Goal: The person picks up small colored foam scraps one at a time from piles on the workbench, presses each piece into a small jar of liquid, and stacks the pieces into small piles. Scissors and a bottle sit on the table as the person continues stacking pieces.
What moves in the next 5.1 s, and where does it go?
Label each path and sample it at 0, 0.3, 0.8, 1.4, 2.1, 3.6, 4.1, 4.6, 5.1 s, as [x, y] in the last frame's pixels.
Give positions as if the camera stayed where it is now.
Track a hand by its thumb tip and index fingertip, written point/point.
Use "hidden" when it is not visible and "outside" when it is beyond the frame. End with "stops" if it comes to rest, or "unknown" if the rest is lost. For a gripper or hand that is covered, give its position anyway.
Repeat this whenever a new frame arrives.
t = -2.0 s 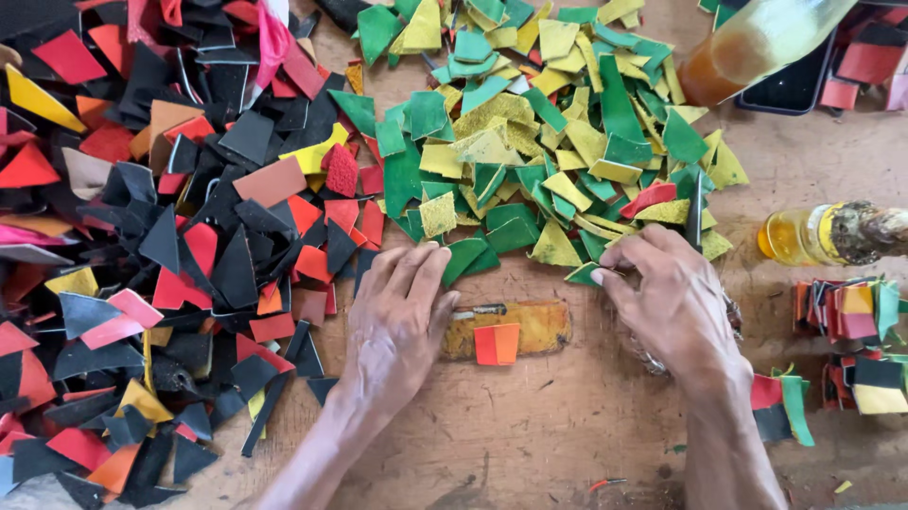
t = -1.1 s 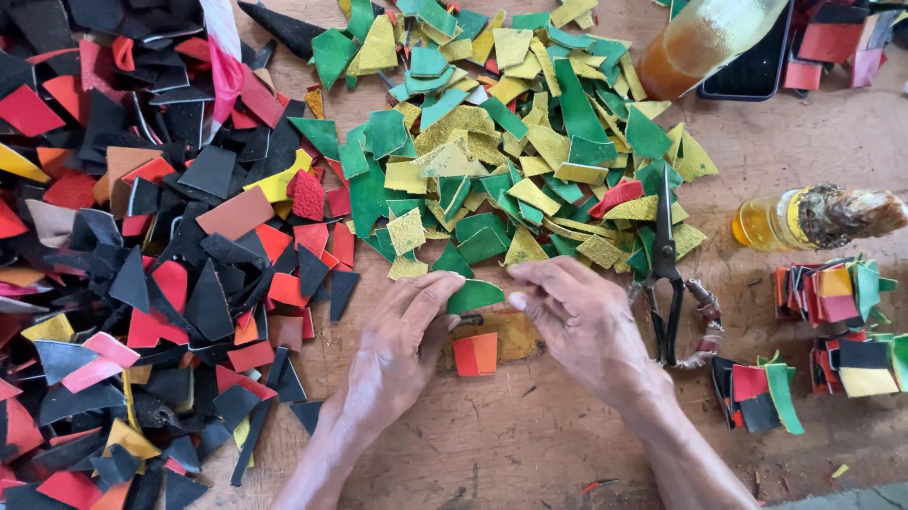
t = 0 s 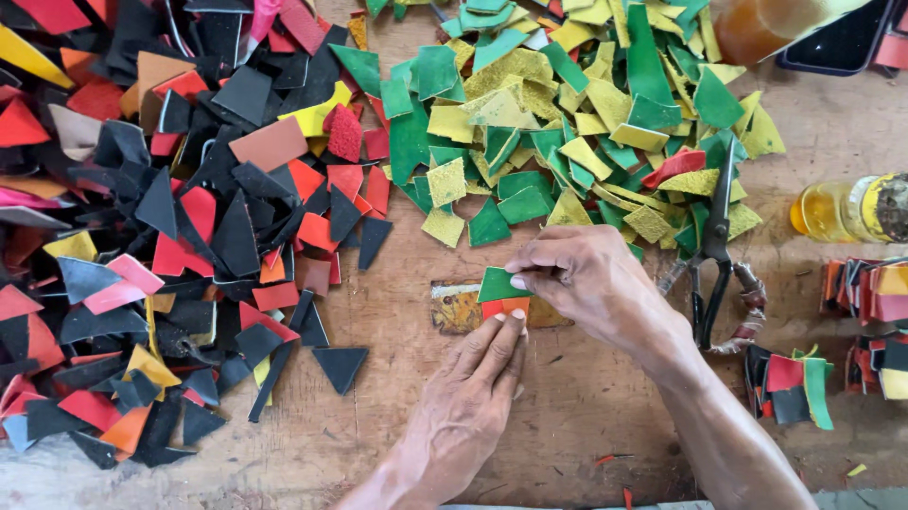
green foam scrap: [501, 285] [508, 287] [508, 287] [514, 289] [840, 338] [828, 370] stops
red and orange foam piece: [505, 310] [508, 320] [508, 320] [517, 323] [716, 367] [793, 365] stops
pile of black and red scraps: [177, 227] [177, 227] [177, 227] [177, 227] [177, 227] [177, 227] [177, 227] [177, 227] [115, 245]
left hand: [515, 392]/[518, 335] [484, 382]/[497, 332] [471, 338]/[456, 331] [535, 343]/[493, 325] [750, 373]/[755, 353] [731, 316]/[766, 277] [486, 390]/[500, 343] [366, 456]/[370, 407] [279, 374]/[247, 330]
right hand: [521, 282]/[512, 263] [553, 256]/[546, 244] [565, 263]/[559, 247] [530, 301]/[518, 269] outside [739, 359]/[744, 316] [583, 315]/[588, 279] [382, 366]/[362, 335] [312, 316]/[283, 263]

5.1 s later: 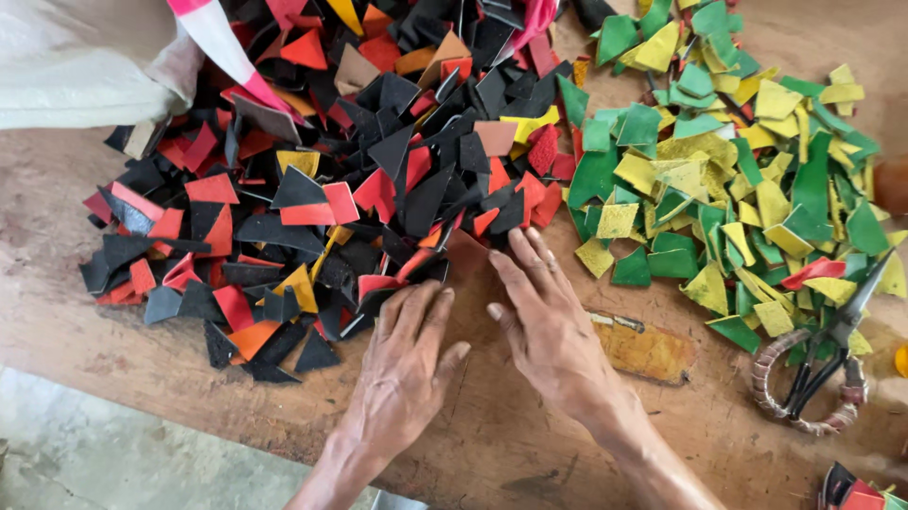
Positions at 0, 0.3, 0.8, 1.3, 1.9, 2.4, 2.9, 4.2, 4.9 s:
scissors with wrapped handles: [838, 333] [838, 333] [838, 333] [838, 333] [838, 333] [838, 333] [838, 333] [867, 384] [535, 378]
red foam scrap: [813, 272] [813, 272] [813, 272] [813, 272] [813, 272] [813, 272] [813, 272] [824, 277] [480, 256]
pile of black and red scraps: [340, 184] [334, 175] [323, 176] [313, 167] [309, 146] [474, 88] stops
left hand: [458, 346]/[447, 297] [454, 366]/[476, 321] [476, 377]/[495, 347] [480, 347]/[488, 298] [493, 336]/[490, 278] [498, 338]/[492, 291] [497, 344]/[493, 302] [867, 301]/[852, 290] [512, 257]/[536, 233]
right hand: [495, 305]/[496, 252] [517, 274]/[514, 224] [517, 280]/[522, 231] [448, 272]/[462, 212] [463, 192]/[510, 123] [573, 143]/[578, 126] [642, 224]/[657, 190] [855, 438]/outside [576, 444]/[591, 383]

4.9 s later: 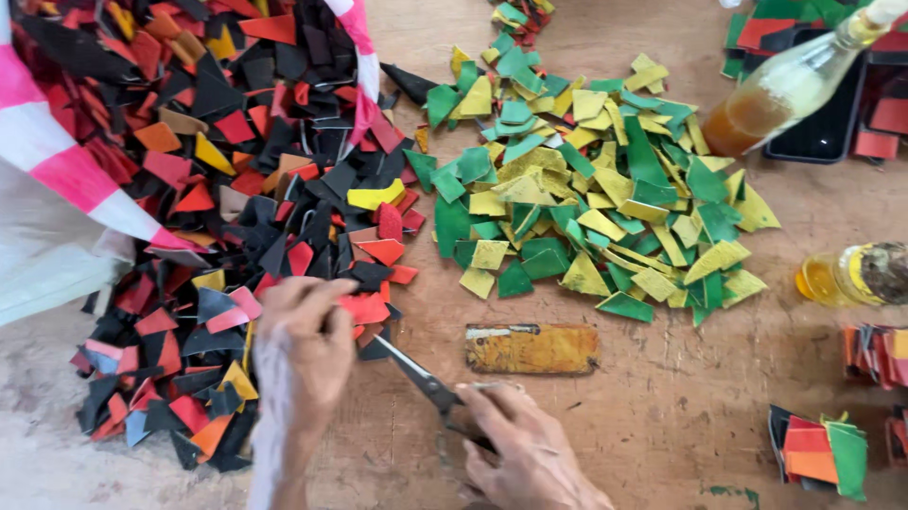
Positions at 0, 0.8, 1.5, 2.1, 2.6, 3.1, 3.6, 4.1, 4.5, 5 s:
scissors with wrapped handles: [447, 401] [422, 384] stops
stained yellow flat plate: [532, 348] [532, 348] [532, 348] [532, 348] [532, 348] [532, 348] [527, 347] [529, 352] [533, 358] [483, 426]
red foam scrap: [363, 307] [303, 308] stops
pile of green and yellow scraps: [582, 184] [560, 180] [496, 107] [510, 80] [521, 66] stops
left hand: [337, 303]/[348, 278] [643, 324]/[667, 266] [540, 237]/[552, 169] [510, 195]/[493, 145] [473, 211]/[420, 153] [491, 208]/[478, 152] [552, 362]/[545, 316] [554, 369]/[544, 313] [560, 386]/[553, 328] [509, 467]/[505, 406]
right hand: [473, 450]/[467, 389] [682, 212]/[755, 181] [579, 125]/[606, 74] [513, 181]/[549, 122] [526, 135]/[566, 80] [488, 161]/[507, 102] [652, 286]/[640, 272] [653, 309]/[645, 301] [654, 319]/[666, 300] [766, 349]/[878, 302]

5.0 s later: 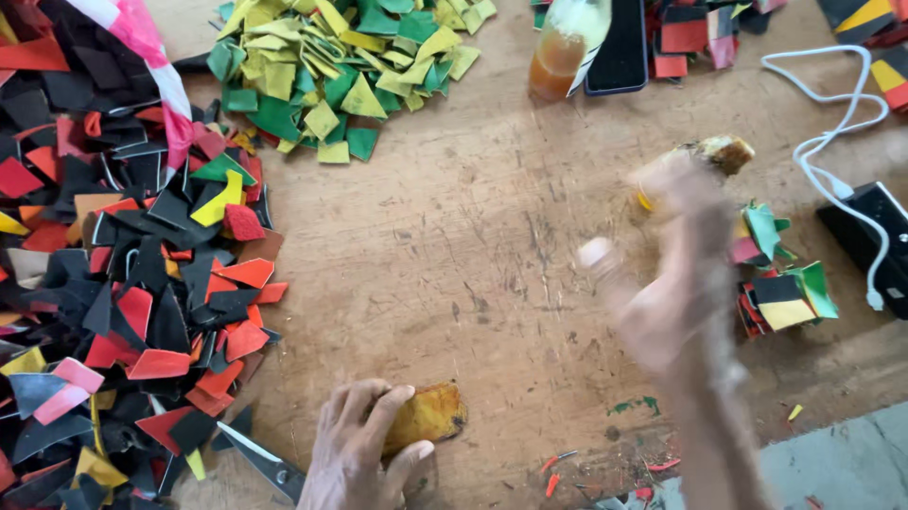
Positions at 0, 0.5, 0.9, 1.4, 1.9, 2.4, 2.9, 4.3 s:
green foam scrap: [705, 332] [705, 332] [705, 332] [705, 332] [705, 332] [702, 342] [701, 351] [581, 259]
red and orange foam piece: [677, 338] [677, 338] [677, 338] [677, 338] [677, 338] [671, 349] hidden [547, 281]
stained yellow flat plate: [402, 421] [437, 409] stops
small glass jar of yellow liquid: [653, 191] [636, 217] [494, 410] [550, 413] [568, 392] stops
glue-crusted jar lid: [714, 159] [670, 187] [504, 414] [569, 410] [576, 391] stops
stack of colored foam pieces: [683, 336] [683, 336] [683, 336] [683, 336] [683, 336] [685, 346] [693, 346] [565, 259]
left hand: [424, 450]/[405, 390] [505, 420]/[471, 350] [514, 425]/[506, 389] [560, 435]/[568, 368] [568, 415]/[603, 347] [700, 322]/[671, 286] [688, 346]/[679, 326] [610, 249]/[616, 224]
right hand: [591, 251]/[649, 177] [636, 211]/[693, 152] [452, 454]/[491, 393] [526, 434]/[545, 397] [785, 370]/[811, 339] [707, 351]/[758, 324] [699, 353]/[730, 322] [644, 261]/[607, 239]

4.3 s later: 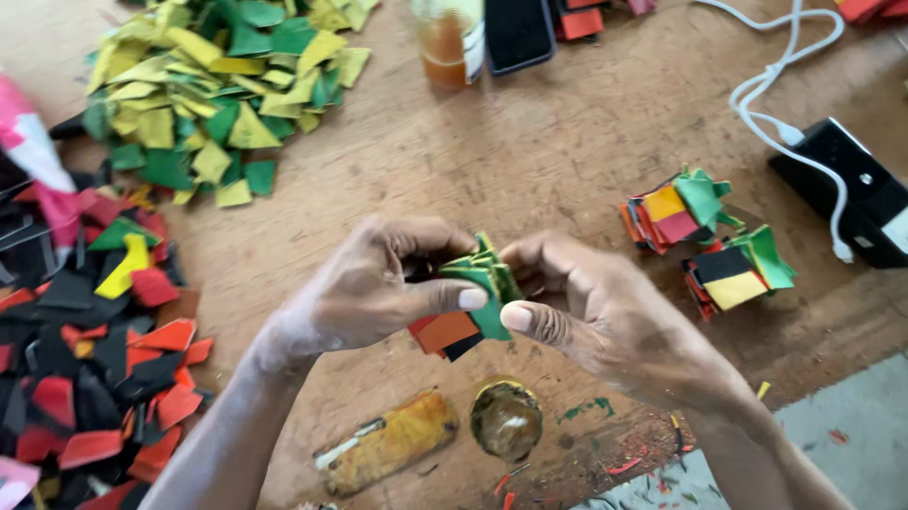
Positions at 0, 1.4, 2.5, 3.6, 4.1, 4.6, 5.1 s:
green foam scrap: [480, 295] [376, 330] stops
red and orange foam piece: [443, 329] [335, 356] [335, 356] [339, 363] stops
small glass jar of yellow liquid: [505, 417] [495, 412] [468, 321] stops
glue-crusted jar lid: [506, 421] [522, 388] [553, 266] stops
stack of colored foam pieces: [458, 300] [355, 348] stops
left hand: [479, 301]/[492, 264] [507, 462]/[507, 375] [394, 448]/[385, 387] [334, 377]/[314, 357] [342, 382]/[328, 349] [344, 384]/[324, 353] [336, 377]/[322, 373]
right hand: [509, 315]/[492, 277] [459, 398]/[477, 397] [534, 291]/[553, 223] [472, 392]/[446, 341] [473, 403]/[459, 359] [460, 403]/[460, 354] [475, 382]/[466, 358]

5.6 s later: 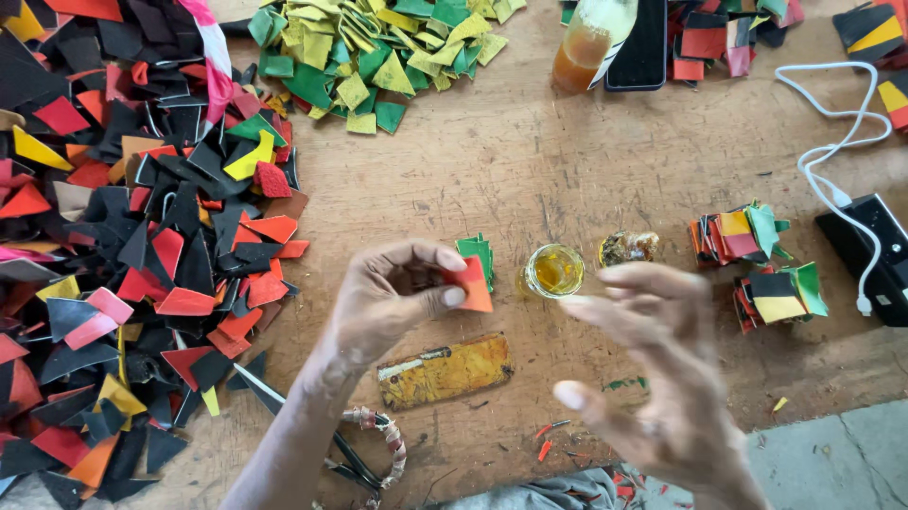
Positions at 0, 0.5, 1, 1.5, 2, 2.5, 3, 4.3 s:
green foam scrap: [477, 255] [477, 255] [477, 255] [477, 255] [477, 255] [477, 255] [477, 261] [534, 213]
red and orange foam piece: [470, 285] [495, 300] [500, 286] [528, 185] [564, 163] [552, 163] stops
left hand: [456, 296]/[456, 266] [483, 306]/[485, 272] [483, 292]/[485, 259] [513, 200]/[520, 185] [545, 184]/[557, 180] [489, 229]/[503, 211] [463, 260]/[470, 243] [517, 210]/[529, 183]
right hand: [564, 385]/[578, 306] [521, 389]/[524, 321] [513, 365]/[520, 289] [608, 319]/[612, 279] [621, 267]/[634, 224] [585, 321]/[575, 256] [541, 313]/[529, 263] [530, 303]/[558, 194]

